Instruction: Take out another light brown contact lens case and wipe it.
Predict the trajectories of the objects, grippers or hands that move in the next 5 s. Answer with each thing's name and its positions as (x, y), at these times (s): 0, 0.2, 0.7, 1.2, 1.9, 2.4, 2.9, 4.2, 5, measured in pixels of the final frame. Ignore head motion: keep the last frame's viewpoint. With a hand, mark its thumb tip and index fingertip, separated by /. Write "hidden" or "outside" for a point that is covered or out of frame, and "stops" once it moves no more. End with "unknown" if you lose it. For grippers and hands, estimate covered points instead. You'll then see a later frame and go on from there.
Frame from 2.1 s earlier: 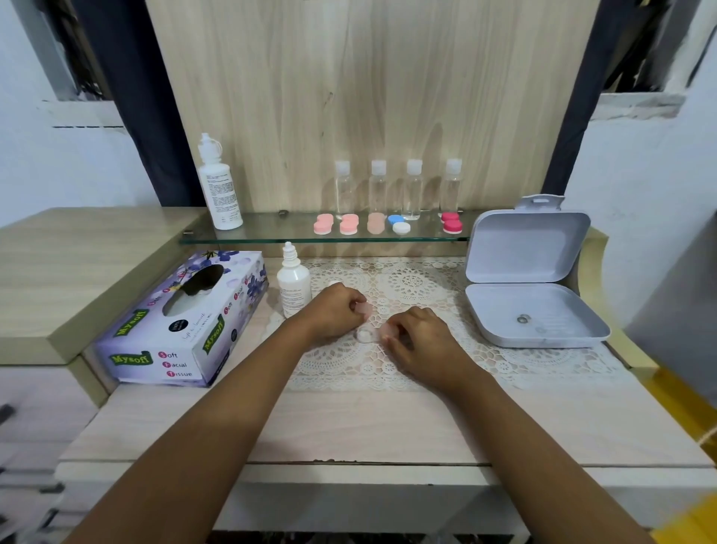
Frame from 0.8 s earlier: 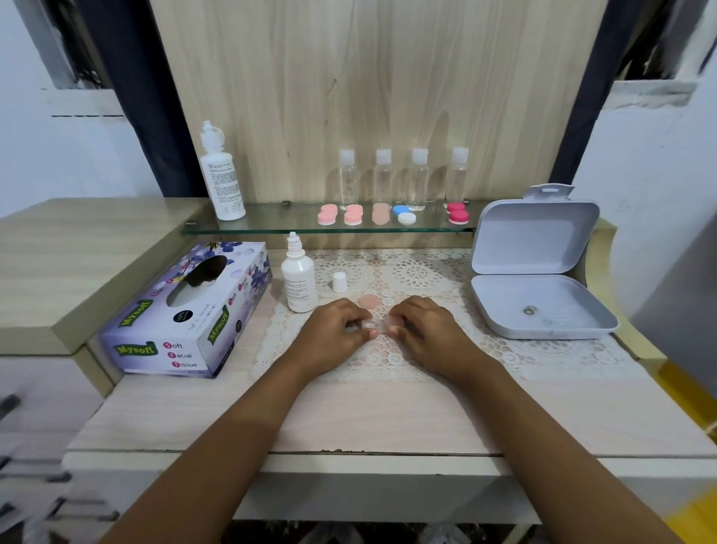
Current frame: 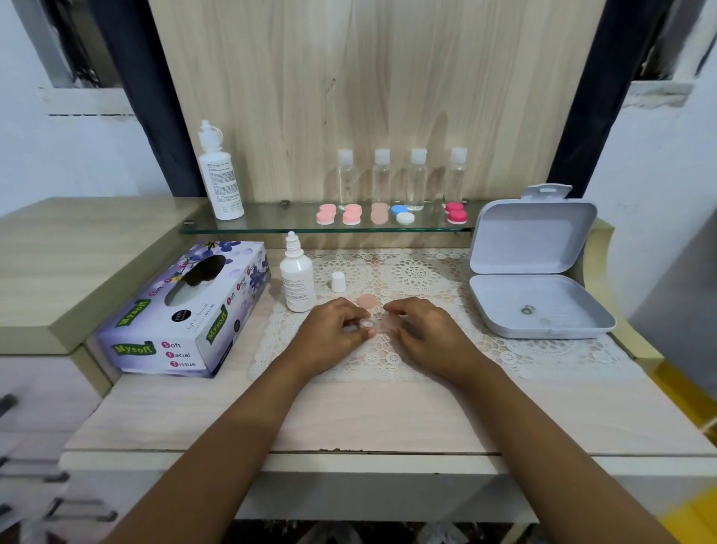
clear contact lens case base: (375, 325) (375, 325) (375, 325) (375, 326) (375, 325) (378, 324) (377, 325) (431, 299) (530, 294)
light brown lens case cap: (388, 322) (390, 322) (387, 321) (387, 321) (388, 320) (398, 296) (386, 299) stops
left hand: (373, 328)/(369, 312) (374, 328)/(371, 312) (375, 327)/(370, 314) (375, 327)/(370, 313) (377, 326)/(371, 312) (376, 325)/(371, 312) (376, 327)/(371, 311) (371, 322)/(357, 299) (372, 323)/(359, 301)
right hand: (391, 328)/(384, 308) (374, 337)/(386, 312) (391, 329)/(382, 316) (392, 330)/(381, 308) (388, 328)/(380, 308) (394, 297)/(396, 288) (384, 300)/(388, 295) (424, 302)/(429, 286) (527, 304)/(529, 283)

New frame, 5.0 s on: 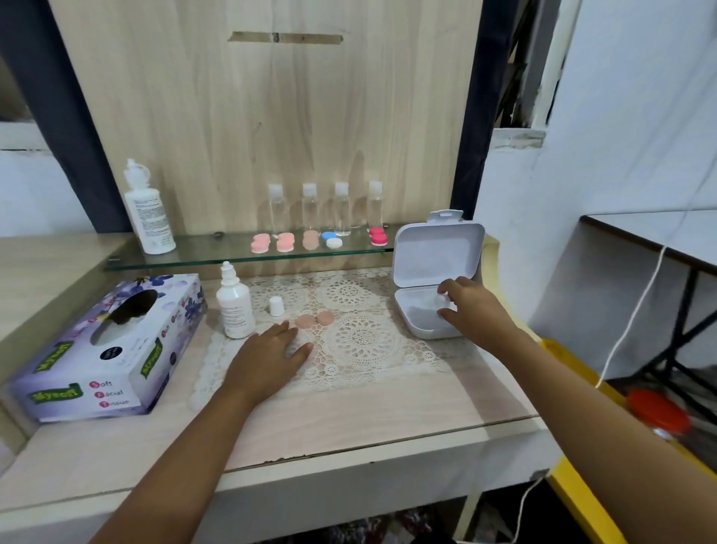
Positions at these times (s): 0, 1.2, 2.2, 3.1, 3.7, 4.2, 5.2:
clear contact lens case base: (443, 301) (371, 299) (325, 339) stops
left hand: (310, 341)/(297, 322) (311, 340)/(298, 323) (299, 330)/(301, 315) (139, 310)/(152, 306) (140, 320)/(151, 319) (142, 309)/(146, 308) (155, 301)/(153, 291)
right hand: (441, 309)/(441, 291) (361, 307)/(367, 289) (334, 342)/(335, 332) stops

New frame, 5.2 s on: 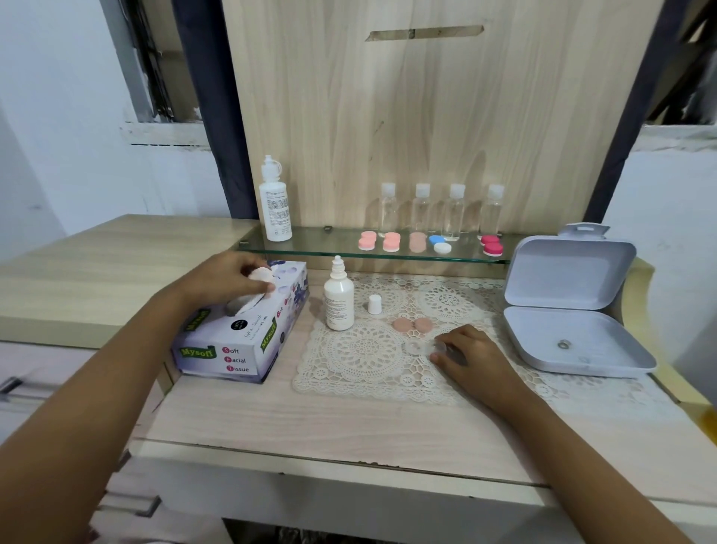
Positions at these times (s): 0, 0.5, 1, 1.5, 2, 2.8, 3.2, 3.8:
white tissue: (257, 282) (249, 273) (308, 311) (389, 343) (405, 342) (409, 347) (408, 347) (405, 337)
left hand: (274, 285)/(274, 275) (260, 238)/(264, 235) (343, 265)/(349, 267) (406, 321)/(414, 313) (419, 341)/(418, 341) (415, 349)/(420, 340) (416, 350)/(418, 346) (407, 335)/(409, 319)

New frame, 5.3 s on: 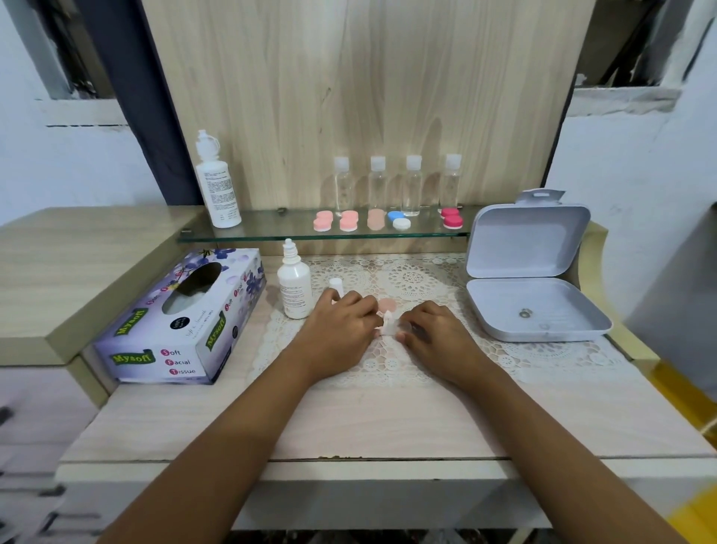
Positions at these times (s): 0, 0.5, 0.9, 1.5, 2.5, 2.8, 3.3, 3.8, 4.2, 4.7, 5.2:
clear contact lens case base: (388, 330) (388, 329) (387, 330) (386, 331) hidden hidden (373, 331) (381, 330) stops
white tissue: (383, 323) (377, 326) (382, 325) (370, 326) (374, 331) (377, 326) (389, 326) (438, 322) (417, 314) (402, 329) (400, 324)
left hand: (376, 332)/(371, 334) (381, 329)/(384, 321) (379, 333)/(373, 335) (374, 330)/(381, 323) (387, 320)/(386, 309) (377, 310)/(384, 311) (367, 308)/(381, 304) (382, 332)/(380, 314) (385, 333)/(383, 315) stops
right hand: (397, 334)/(400, 330) (396, 333)/(400, 329) (397, 333)/(398, 329) (396, 331)/(396, 323) (396, 315)/(397, 313) (400, 311)/(403, 302) (410, 305)/(410, 307) (443, 306)/(434, 295) (400, 328)/(393, 321) (398, 335)/(392, 327) (402, 322)/(396, 313)

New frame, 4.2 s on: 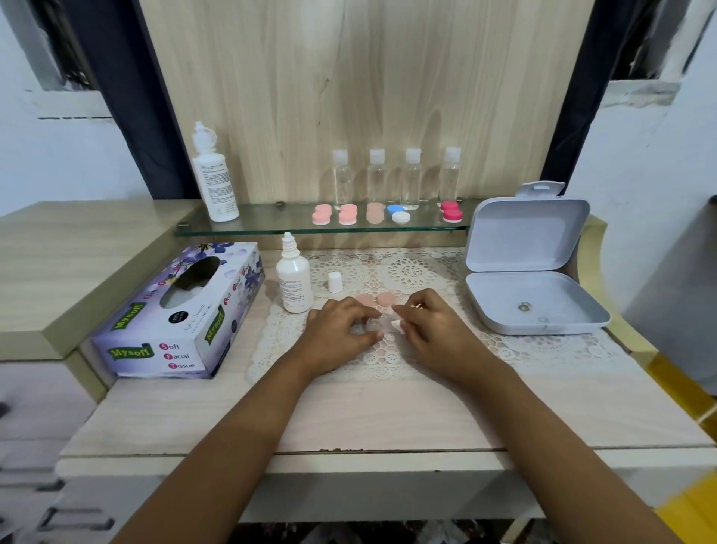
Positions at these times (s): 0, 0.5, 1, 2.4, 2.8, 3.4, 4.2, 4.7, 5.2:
white tissue: (417, 307) (402, 323) (400, 317) (401, 323) (413, 307) (403, 323) (404, 326) (397, 327) (415, 310)
right hand: (400, 321)/(392, 314) (397, 329)/(392, 321) (402, 315)/(396, 306) (397, 327)/(391, 318) (409, 312)/(403, 300) (384, 325)/(397, 324) (390, 329)/(390, 316) (389, 331)/(400, 330) (395, 317)/(396, 307)

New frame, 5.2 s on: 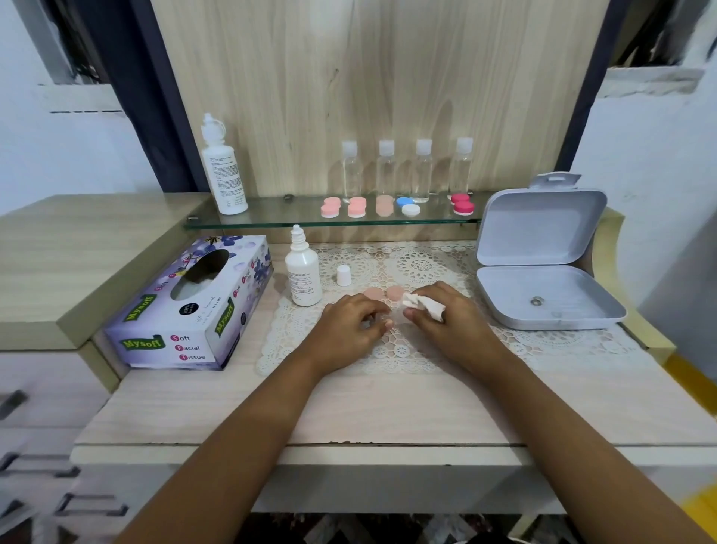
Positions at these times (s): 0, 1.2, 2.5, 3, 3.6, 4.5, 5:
clear contact lens case base: (391, 316) (395, 300) (394, 300) (389, 303) (386, 305) (388, 299) (389, 296)
white tissue: (425, 304) (433, 300) (418, 302) (399, 305) (391, 309) (402, 303) (409, 305)
left hand: (391, 318)/(390, 308) (393, 313)/(388, 288) (392, 313)/(386, 287) (395, 320)/(392, 288) (396, 321)/(396, 296) (392, 312)/(388, 281) (390, 308)/(382, 284)
right hand: (404, 310)/(406, 300) (410, 297)/(408, 295) (422, 298)/(414, 288) (406, 304)/(394, 293) (398, 307)/(389, 298) (416, 301)/(407, 293) (415, 304)/(408, 300)

